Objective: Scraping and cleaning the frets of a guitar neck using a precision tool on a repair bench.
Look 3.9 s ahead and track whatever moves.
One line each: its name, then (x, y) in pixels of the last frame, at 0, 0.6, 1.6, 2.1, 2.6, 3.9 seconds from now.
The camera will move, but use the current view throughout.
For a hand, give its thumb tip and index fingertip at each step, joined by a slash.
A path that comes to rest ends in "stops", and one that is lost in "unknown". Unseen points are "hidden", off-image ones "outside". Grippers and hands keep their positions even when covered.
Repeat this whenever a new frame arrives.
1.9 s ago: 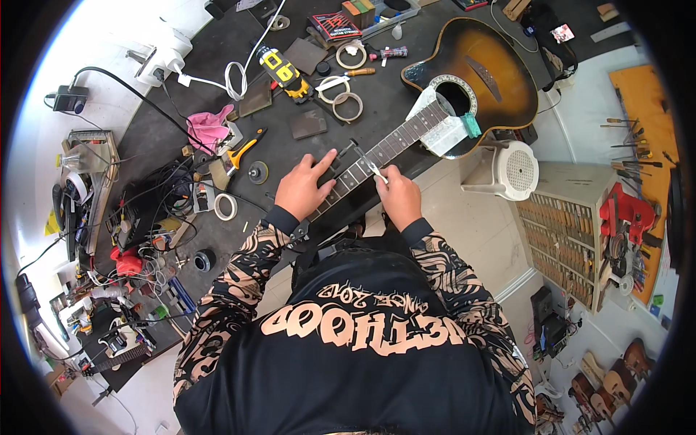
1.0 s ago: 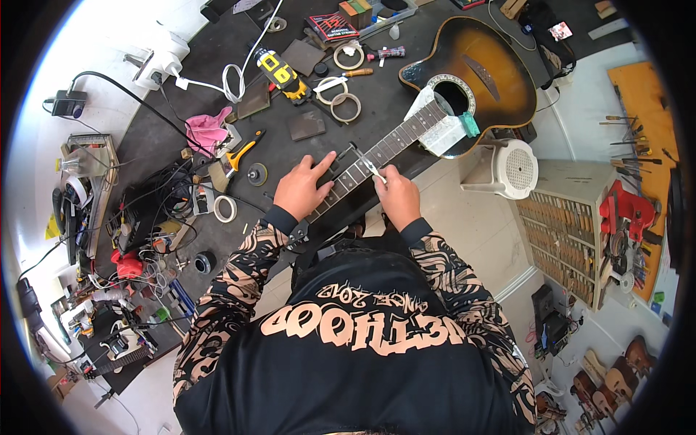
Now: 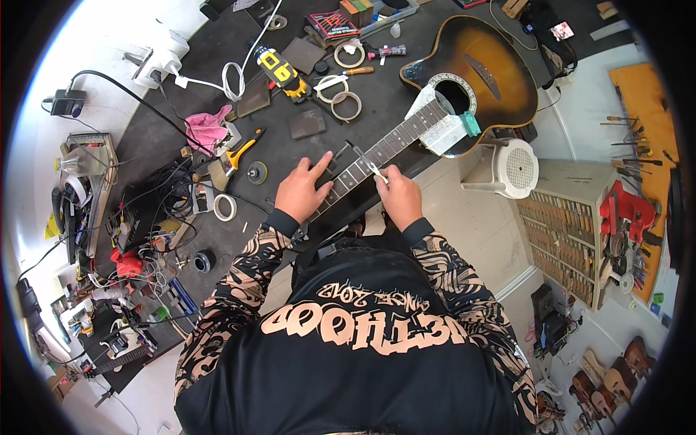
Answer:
black rotary polishing tool: (323, 179) (332, 189) (334, 194) (341, 200) (333, 192) (368, 219)
thin metal fret guard strip: (373, 167) (374, 168) (375, 173) (380, 179) (379, 176) (416, 155)
green polishing compound block: (470, 123) (470, 123) (470, 123) (470, 123) (470, 123) (402, 168)
left hand: (329, 186)/(331, 154) (338, 195)/(343, 163) (340, 200)/(347, 167) (345, 206)/(353, 174) (341, 197)/(343, 164) (385, 223)/(370, 184)
right hand: (377, 178)/(385, 176) (377, 178)/(384, 176) (379, 181)/(386, 179) (383, 188)/(390, 186) (384, 187)/(390, 183) (406, 172)/(409, 156)

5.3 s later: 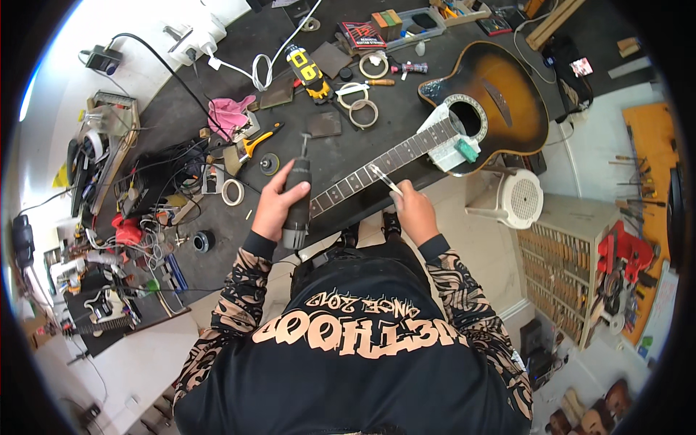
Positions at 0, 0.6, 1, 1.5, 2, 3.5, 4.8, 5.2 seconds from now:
black rotary polishing tool: (297, 201) (325, 206) (334, 207) (333, 207) (336, 208) (328, 196) stops
thin metal fret guard strip: (386, 179) (379, 188) (380, 191) (380, 192) (381, 192) (374, 182) stops
left hand: (308, 187)/(298, 163) (330, 216)/(343, 180) (338, 215)/(352, 186) (338, 214)/(351, 186) (339, 216)/(352, 187) (333, 204)/(345, 174) stops
right hand: (394, 193)/(401, 193) (381, 199)/(389, 201) (380, 199)/(388, 204) (380, 199)/(387, 204) (379, 199)/(387, 203) (375, 189)/(383, 195) stops

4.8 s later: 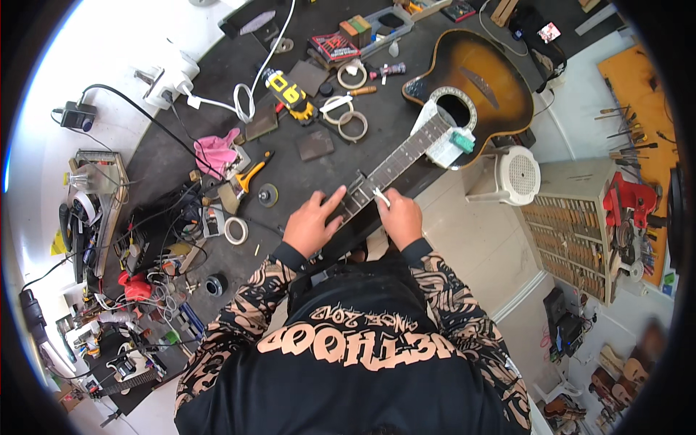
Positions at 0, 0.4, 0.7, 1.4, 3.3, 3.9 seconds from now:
black rotary polishing tool: (333, 213) (334, 216) (335, 217) (334, 215) (339, 223) (335, 232)
left hand: (339, 220)/(344, 188) (338, 221)/(345, 189) (339, 222)/(347, 190) (339, 221)/(345, 189) (346, 231)/(352, 199) (340, 239)/(347, 207)
right hand: (379, 199)/(388, 204) (378, 199)/(388, 204) (378, 198)/(387, 204) (378, 197)/(387, 203) (384, 205)/(392, 206) (382, 214)/(381, 216)

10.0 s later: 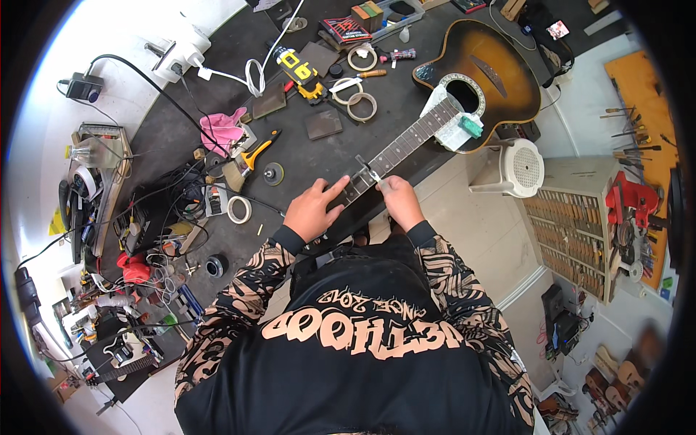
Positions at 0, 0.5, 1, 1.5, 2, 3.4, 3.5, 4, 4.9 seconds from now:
black rotary polishing tool: (334, 202) (334, 200) (333, 200) (332, 196) (331, 196) (338, 206) (339, 205) (340, 208) (332, 217)
thin metal fret guard strip: (374, 175) (374, 175) (374, 175) (372, 174) (371, 174) (378, 179) (380, 182) (381, 184) (373, 191)
left hand: (340, 209)/(347, 176) (340, 208)/(347, 175) (338, 207)/(346, 174) (338, 204)/(346, 171) (337, 204)/(345, 171) (342, 211)/(352, 180) (343, 212)/(353, 181) (345, 215)/(356, 184) (337, 224)/(345, 192)

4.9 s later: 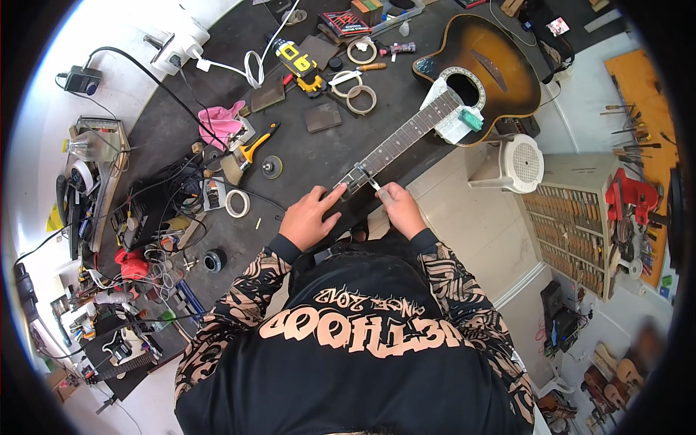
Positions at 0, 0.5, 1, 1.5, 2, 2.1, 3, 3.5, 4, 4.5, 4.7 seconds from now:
black rotary polishing tool: (332, 210) (335, 212) (336, 213) (334, 211) (328, 206) (330, 208) (329, 204) (325, 201) (324, 201) (326, 202) (322, 197)
left hand: (336, 217)/(344, 184) (338, 218)/(347, 186) (339, 219)/(349, 188) (338, 218)/(349, 187) (334, 212)/(342, 181) (334, 213)/(344, 182) (333, 210)/(341, 178) (331, 208)/(339, 175) (331, 208)/(337, 174) (331, 208)/(338, 176) (329, 204)/(335, 171)

